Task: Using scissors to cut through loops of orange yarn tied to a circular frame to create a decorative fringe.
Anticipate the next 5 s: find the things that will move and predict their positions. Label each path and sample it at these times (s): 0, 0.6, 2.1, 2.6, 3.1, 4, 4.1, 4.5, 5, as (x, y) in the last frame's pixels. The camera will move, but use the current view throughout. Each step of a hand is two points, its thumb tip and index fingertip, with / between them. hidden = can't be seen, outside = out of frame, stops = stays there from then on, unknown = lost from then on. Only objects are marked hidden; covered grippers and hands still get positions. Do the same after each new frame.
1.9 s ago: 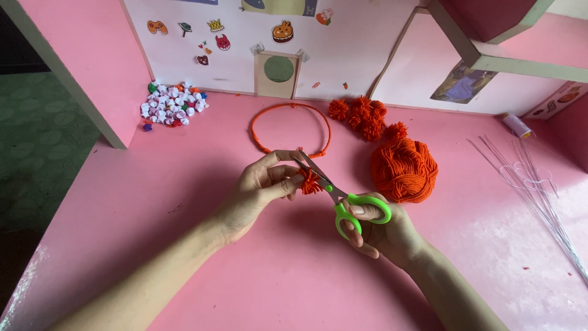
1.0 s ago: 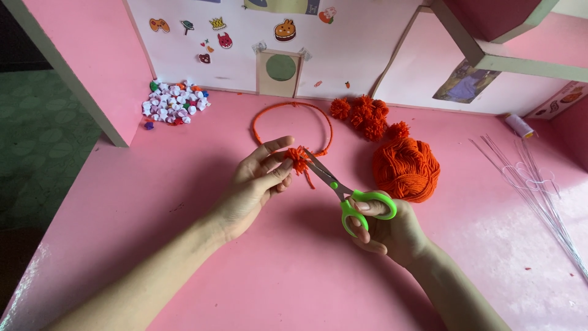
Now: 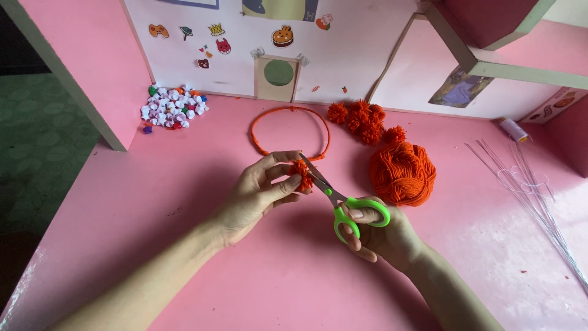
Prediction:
small orange yarn pom-pom: (302, 176) (296, 166) (295, 165) (308, 181) (297, 168) (292, 165) (291, 163) (301, 176) (303, 176)
left hand: (301, 177)/(303, 157) (295, 167)/(301, 167) (292, 162)/(298, 167) (306, 177)/(312, 184) (293, 164)/(300, 168) (288, 160)/(295, 159) (287, 159)/(294, 158) (299, 171)/(304, 171) (301, 174)/(307, 170)
right hand: (350, 213)/(346, 232) (339, 218)/(342, 232) (340, 211)/(339, 232) (345, 207)/(339, 233) (340, 208)/(339, 231) stops

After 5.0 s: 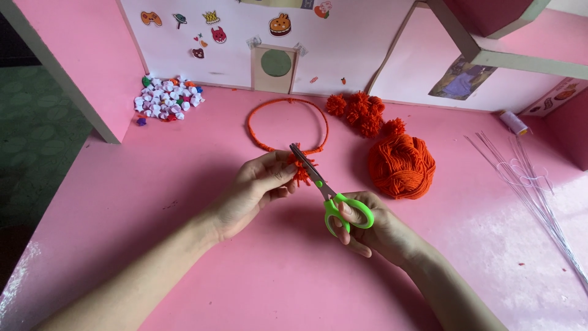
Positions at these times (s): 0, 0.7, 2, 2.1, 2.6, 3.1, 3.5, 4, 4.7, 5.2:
small orange yarn pom-pom: (300, 168) (290, 155) (300, 170) (301, 171) (294, 162) (288, 156) (293, 161) stops
left hand: (298, 166)/(305, 163) (287, 154)/(292, 152) (300, 166)/(306, 168) (299, 166)/(305, 167) (291, 158)/(297, 156) (282, 154)/(294, 144) (289, 162)/(297, 164) (293, 166)/(304, 167) (291, 165)/(297, 171) (290, 163)/(299, 161)

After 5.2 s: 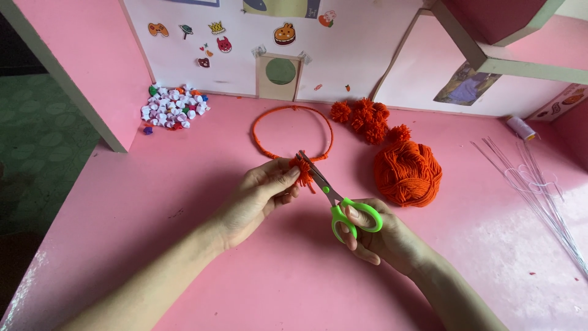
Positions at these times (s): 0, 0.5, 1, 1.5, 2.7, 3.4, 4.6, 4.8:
left hand: (295, 172)/(305, 169) (292, 171)/(302, 163) (297, 175)/(304, 171) (289, 166)/(300, 160) (299, 169)/(304, 164) (290, 161)/(298, 154) (287, 166)/(296, 157) (294, 173)/(302, 162)
right hand: (344, 210)/(350, 233) (348, 209)/(353, 231) (344, 214)/(350, 239) (346, 210)/(352, 232) (358, 202)/(355, 227) (354, 209)/(353, 232) stops

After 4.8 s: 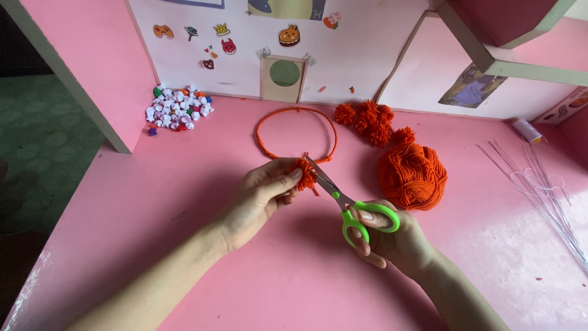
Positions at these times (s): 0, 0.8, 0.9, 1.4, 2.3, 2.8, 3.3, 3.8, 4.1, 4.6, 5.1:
small orange yarn pom-pom: (305, 174) (312, 186) (312, 186) (307, 178) (297, 167) (308, 177) (306, 171) (310, 181) (303, 173) stops
left hand: (298, 175)/(306, 165) (306, 184)/(318, 180) (307, 187)/(320, 182) (299, 177)/(310, 171) (296, 167)/(301, 153) (305, 176)/(312, 170) (303, 169)/(311, 171) (309, 179)/(315, 180) (303, 172)/(310, 172) (303, 173)/(310, 173) (301, 171)/(305, 170)
right hand: (357, 215)/(362, 232) (357, 218)/(361, 234) (356, 217)/(360, 233) (349, 219)/(357, 237) (359, 212)/(359, 233) (359, 210)/(356, 233) (359, 211)/(354, 231) (355, 214)/(351, 235) stops

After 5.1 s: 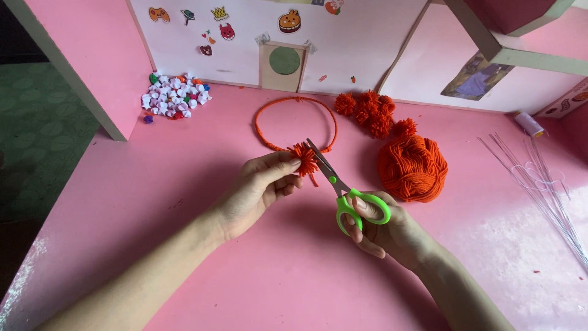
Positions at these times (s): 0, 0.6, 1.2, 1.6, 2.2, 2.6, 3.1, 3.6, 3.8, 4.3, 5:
small orange yarn pom-pom: (304, 159) (300, 159) (300, 162) (299, 155) (298, 152) (294, 148) (301, 159) (294, 150) (295, 151) (302, 159) (315, 178)
left hand: (301, 161)/(304, 160) (303, 158)/(304, 162) (303, 162)/(305, 164) (302, 156)/(305, 156) (298, 154)/(302, 153) (288, 158)/(296, 148) (297, 167)/(303, 161) (290, 158)/(292, 149) (291, 159)/(292, 149) (304, 161)/(305, 160) (319, 177)/(321, 178)
right hand: (352, 198)/(348, 224) (351, 203)/(348, 228) (347, 204)/(347, 226) (353, 198)/(351, 223) (359, 195)/(354, 220) (351, 207)/(360, 227) (351, 205)/(358, 228) (352, 205)/(357, 227) (350, 205)/(357, 228) (355, 200)/(349, 223) (353, 200)/(348, 226)

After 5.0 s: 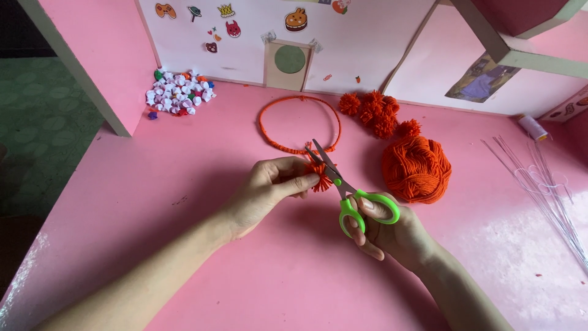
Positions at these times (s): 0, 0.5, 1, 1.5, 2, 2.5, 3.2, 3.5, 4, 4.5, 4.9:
green-handled scissors: (346, 189) (354, 181) (349, 187) (349, 189) (349, 190) (346, 188) (347, 187) (353, 180) (366, 189) (357, 191) (355, 189)
small orange yarn pom-pom: (321, 177) (308, 157) (301, 149) (306, 154) (310, 160) (318, 171) (319, 169) (316, 169) (306, 155) stops
left hand: (324, 175)/(326, 176) (304, 159)/(310, 158) (299, 151)/(299, 149) (302, 154)/(307, 156) (307, 161)/(312, 163) (317, 170)/(319, 175) (317, 172)/(319, 175) (313, 170)/(320, 167) (301, 159)/(304, 155) (300, 157)/(299, 151) (299, 160)/(301, 152)
right hand: (358, 199)/(352, 225) (368, 190)/(359, 214) (363, 199)/(359, 221) (363, 200)/(358, 222) (363, 201)/(357, 223) (359, 198)/(354, 223) (363, 195)/(355, 224) (368, 190)/(360, 215) (386, 204)/(379, 223) (373, 205)/(370, 225) (371, 201)/(366, 222)

